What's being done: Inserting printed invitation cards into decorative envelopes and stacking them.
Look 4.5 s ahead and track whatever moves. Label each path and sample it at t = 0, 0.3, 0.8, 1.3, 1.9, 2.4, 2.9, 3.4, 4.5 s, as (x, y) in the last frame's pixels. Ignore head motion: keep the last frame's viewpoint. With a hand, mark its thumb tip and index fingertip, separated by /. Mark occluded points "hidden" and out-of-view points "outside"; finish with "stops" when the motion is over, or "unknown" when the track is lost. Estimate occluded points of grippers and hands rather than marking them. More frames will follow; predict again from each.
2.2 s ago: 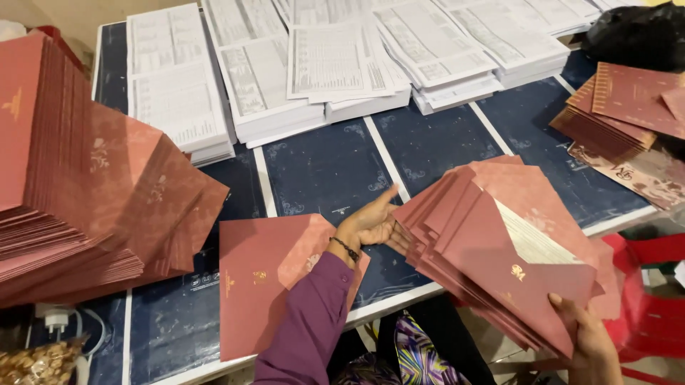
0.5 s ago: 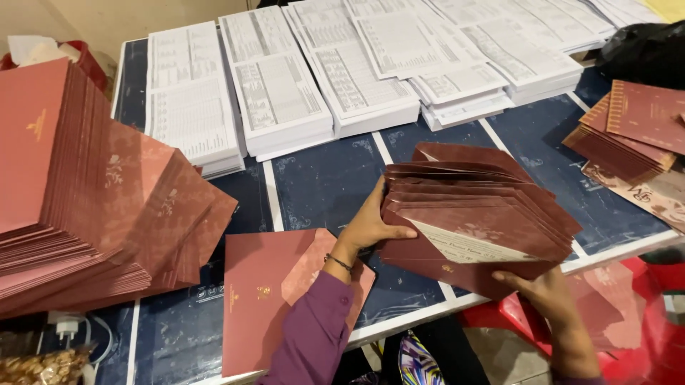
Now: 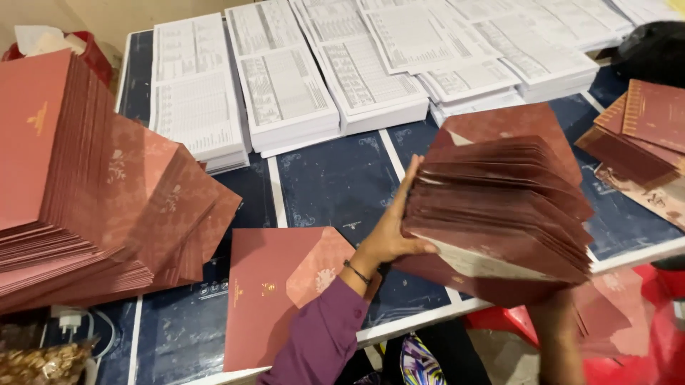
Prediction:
bunch of red envelopes with cards: (495, 222) (492, 212) (482, 220) (484, 238) (485, 231) (489, 221) (480, 221) (500, 206) (486, 223)
single red envelope with card: (508, 126) (508, 126) (508, 126) (508, 126) (445, 152) (487, 141) hidden hidden hidden
left hand: (438, 246)/(416, 157) (432, 249)/(415, 165) (430, 234)/(418, 173) (422, 253)/(424, 189) (429, 250)/(423, 188) (434, 246)/(421, 182) (428, 239)/(402, 162) (441, 238)/(415, 165) (443, 237)/(413, 182)
right hand: (528, 276)/(534, 234) (531, 263)/(539, 220) (513, 250)/(546, 211) (621, 250)/(549, 217) (568, 228)/(544, 206) (545, 234)/(541, 216) (525, 274)/(523, 225) (499, 248)/(556, 210) (488, 258)/(515, 236)

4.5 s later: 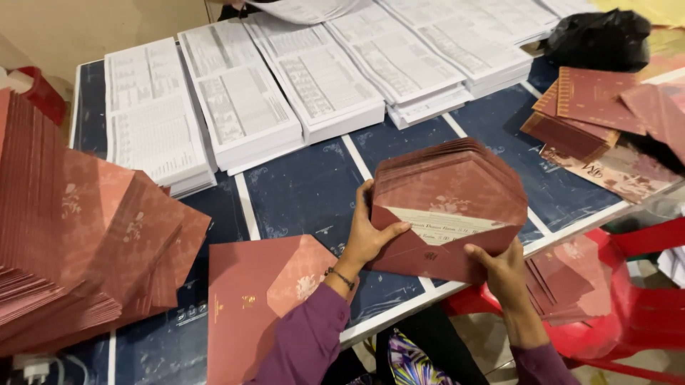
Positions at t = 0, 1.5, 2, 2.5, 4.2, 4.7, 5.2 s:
bunch of red envelopes with cards: (447, 212) (423, 227) (437, 226) (449, 234) (468, 223) (482, 237) (309, 177)
left hand: (410, 230)/(376, 182) (387, 254)/(377, 191) (395, 260)/(383, 198) (394, 254)/(388, 200) (405, 281)/(390, 217) (415, 287)/(396, 218) (85, 336)/(170, 243)

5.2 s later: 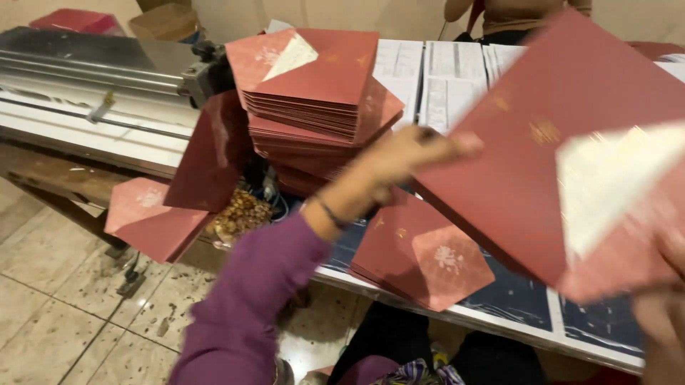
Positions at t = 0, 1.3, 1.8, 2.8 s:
bunch of red envelopes with cards: (562, 160) (316, 37) (316, 30) (301, 38)
left hand: (477, 146)/(473, 144) outside/(237, 16) (254, 22)/(259, 29) (229, 45)/(223, 53)
right hand: (643, 226)/(627, 209) (393, 48)/(389, 63) (383, 48)/(384, 52) (587, 317)/(601, 307)

